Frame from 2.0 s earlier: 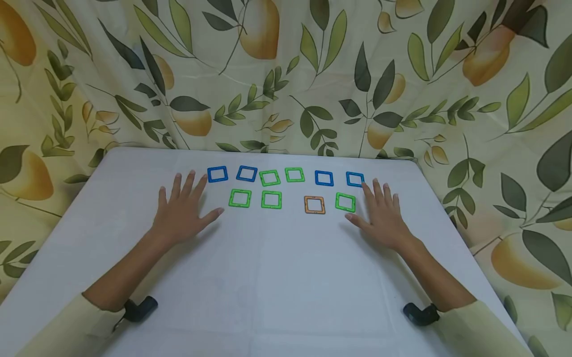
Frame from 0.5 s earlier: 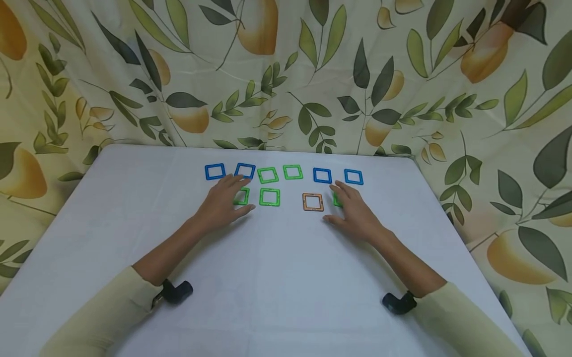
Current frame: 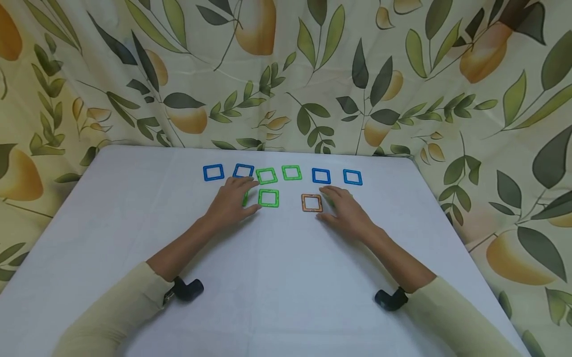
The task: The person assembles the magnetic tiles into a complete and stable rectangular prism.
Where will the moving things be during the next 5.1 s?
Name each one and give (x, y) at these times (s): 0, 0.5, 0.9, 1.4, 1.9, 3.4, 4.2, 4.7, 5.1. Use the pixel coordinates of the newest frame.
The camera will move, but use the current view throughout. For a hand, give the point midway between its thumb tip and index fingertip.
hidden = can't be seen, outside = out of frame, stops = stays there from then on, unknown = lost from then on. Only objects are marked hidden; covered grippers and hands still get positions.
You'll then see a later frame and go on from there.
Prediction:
orange square magnetic tile: (312, 203) (312, 203) (310, 204) (306, 203) (298, 202) stops
left hand: (271, 195) (276, 198) (280, 198) (283, 200) (287, 201) (269, 188) (253, 199) (250, 197) (255, 194)
right hand: (329, 202) (322, 204) (319, 204) (316, 201) (307, 200) (308, 198) stops

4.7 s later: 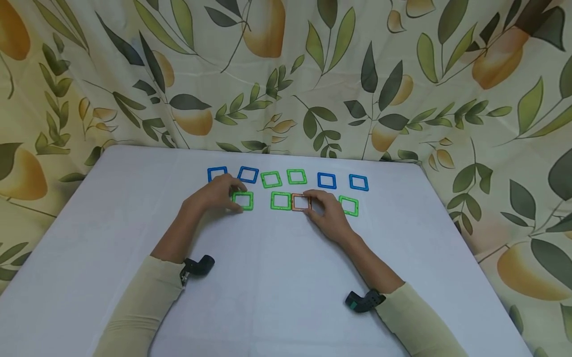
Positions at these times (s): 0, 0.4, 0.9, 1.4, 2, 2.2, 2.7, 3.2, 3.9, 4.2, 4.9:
green square magnetic tile: (242, 200) (247, 195) (254, 191) (259, 191) (261, 193) stops
left hand: (254, 201) (259, 197) (265, 195) (270, 195) (272, 195) (273, 196) (276, 197) stops

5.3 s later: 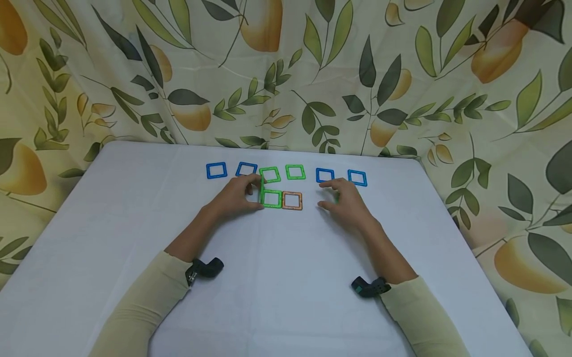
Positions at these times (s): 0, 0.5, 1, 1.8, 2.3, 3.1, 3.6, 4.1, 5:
green square magnetic tile: (346, 201) (346, 201) (346, 200) (347, 200) (345, 196) (331, 190) (328, 192) (319, 193) (304, 196)
right hand: (328, 195) (344, 198) (350, 199) (360, 202) (360, 198) (346, 186) (347, 193) (338, 195) (322, 198)

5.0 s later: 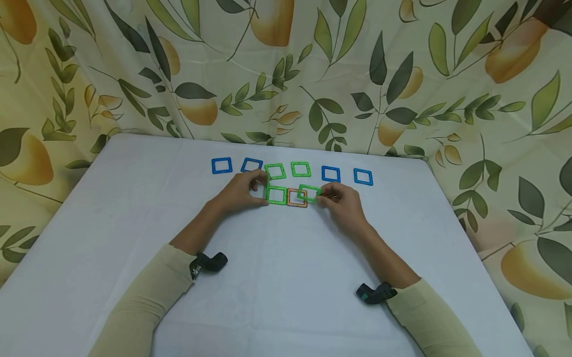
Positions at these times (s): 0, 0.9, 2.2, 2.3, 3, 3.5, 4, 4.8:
green square magnetic tile: (310, 194) (299, 196) (286, 196) (284, 196) (279, 196) stops
right hand: (328, 196) (317, 197) (303, 197) (302, 197) (298, 199) stops

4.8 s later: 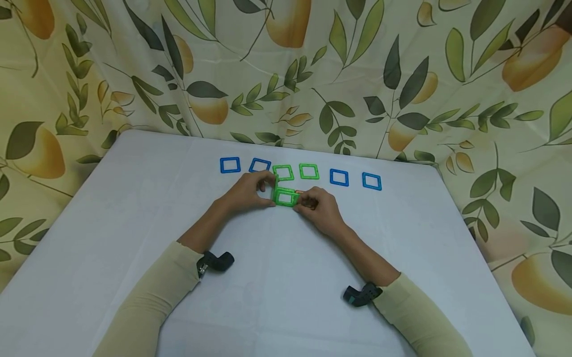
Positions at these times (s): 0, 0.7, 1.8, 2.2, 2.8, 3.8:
right hand: (306, 205) (306, 205) (335, 195) (359, 189) (376, 184) (387, 179)

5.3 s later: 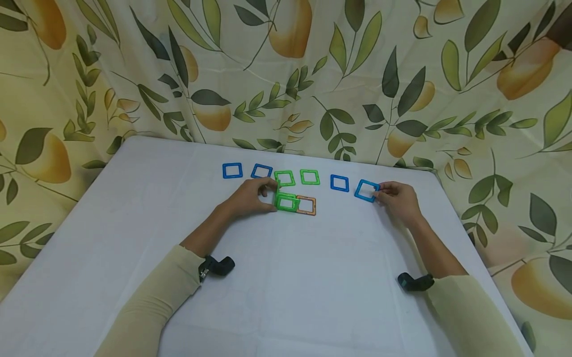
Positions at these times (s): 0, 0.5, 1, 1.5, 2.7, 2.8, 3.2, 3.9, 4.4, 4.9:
blue square magnetic tile: (367, 190) (358, 194) (343, 198) (332, 202) (317, 207) (315, 207) (314, 207) (311, 207) stops
right hand: (386, 191) (376, 194) (361, 197) (350, 202) (334, 206) (334, 207) (332, 207) (328, 208) (326, 207) (321, 219)

